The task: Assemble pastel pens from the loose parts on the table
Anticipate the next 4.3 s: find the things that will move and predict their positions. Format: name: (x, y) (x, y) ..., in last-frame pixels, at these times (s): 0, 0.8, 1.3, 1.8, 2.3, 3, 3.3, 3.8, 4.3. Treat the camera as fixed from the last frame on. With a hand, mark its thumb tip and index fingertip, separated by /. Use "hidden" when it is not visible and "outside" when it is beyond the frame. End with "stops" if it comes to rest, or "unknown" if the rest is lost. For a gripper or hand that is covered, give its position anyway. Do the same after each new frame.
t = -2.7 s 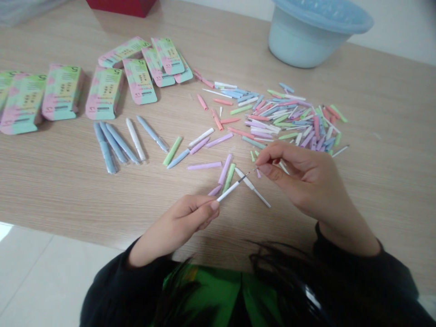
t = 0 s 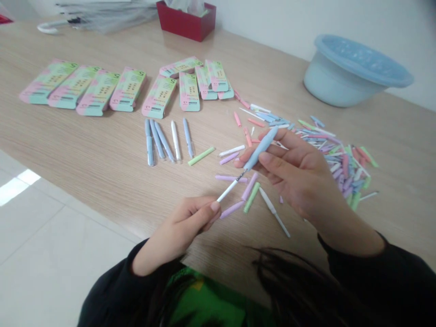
white pen refill: (230, 188) (236, 195) hidden hidden hidden (301, 211) (324, 225) hidden hidden
blue tapered pen front barrel: (261, 149) (259, 175) (285, 201) (301, 203) (317, 205) (386, 201) outside (346, 216) (313, 204)
blue pen rear barrel with clear clip: hidden hidden (252, 220) (262, 215) (268, 217) (275, 212) (267, 217) (262, 216) (266, 211)
left hand: (222, 199)/(205, 229) (235, 204)/(215, 230) (258, 234)/(272, 231) (268, 224)/(268, 238) (282, 225)/(270, 216) (282, 219)/(283, 216) (276, 224)/(278, 221) (278, 224)/(281, 225) (271, 215)/(277, 226)
right hand: (258, 153)/(260, 144) (250, 186)/(250, 163) (273, 209)/(270, 205) (280, 211)/(287, 207) (297, 212)/(302, 208) (346, 205)/(355, 203) (388, 224)/(403, 218) (309, 223)/(312, 224) (288, 209)/(288, 208)

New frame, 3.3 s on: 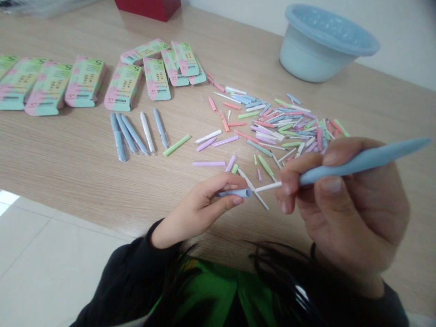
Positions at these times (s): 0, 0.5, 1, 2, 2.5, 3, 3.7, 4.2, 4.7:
blue tapered pen front barrel: (364, 161) (285, 175) (266, 171) (270, 188) (270, 186) (280, 175) (286, 175) stops
blue pen rear barrel with clear clip: (235, 193) (229, 193) (233, 188) (226, 212) (240, 197) (241, 185) (241, 194) (238, 180) (250, 183)
left hand: (244, 198)/(245, 195) (243, 197)/(247, 199) (237, 191)/(244, 200) (244, 199)/(246, 223) (252, 198)/(246, 212) (250, 187)/(249, 186) (250, 181)/(251, 208) (255, 185)/(254, 183) (248, 183)/(250, 198)
right hand: (316, 175)/(326, 167) (261, 190)/(259, 189) (248, 182)/(245, 179) (250, 204)/(246, 202) (247, 196)/(244, 193) (256, 184)/(257, 177) (261, 187)/(263, 178) (265, 178)/(269, 172) (262, 182)/(265, 177)

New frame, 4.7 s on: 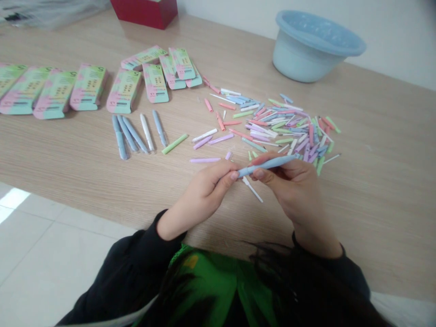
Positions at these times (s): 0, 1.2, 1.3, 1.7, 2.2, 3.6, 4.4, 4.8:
blue tapered pen front barrel: (272, 163) (280, 180) (277, 173) (262, 170) (260, 166) (277, 171) (272, 151) (285, 145)
blue pen rear barrel with clear clip: (240, 174) hidden hidden hidden (223, 179) (234, 179) (242, 167) (242, 166)
left hand: (239, 174)/(241, 188) (253, 185)/(246, 203) (252, 180)/(243, 200) (247, 179)/(243, 195) (242, 177)/(241, 191) (249, 183)/(242, 187) (247, 163)/(256, 171) (242, 155)/(245, 155)
right hand: (250, 172)/(253, 167) (249, 196)/(247, 190) (247, 189)/(243, 182) (234, 187)/(232, 181) (248, 168)/(245, 168) (258, 173)/(259, 172) (265, 148)/(251, 161) (278, 138)/(266, 153)

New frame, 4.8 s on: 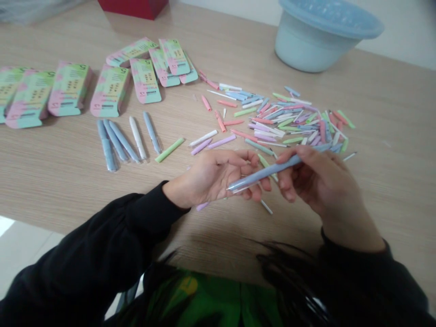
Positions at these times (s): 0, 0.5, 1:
blue tapered pen front barrel: (308, 154) (325, 151) (326, 151)
blue pen rear barrel with clear clip: (251, 180) (277, 167) (277, 169)
left hand: (250, 166)/(255, 166) (260, 178)/(293, 157) (262, 178)/(292, 159)
right hand: (298, 146)/(282, 164) (346, 128)/(327, 147) (342, 128)/(324, 147)

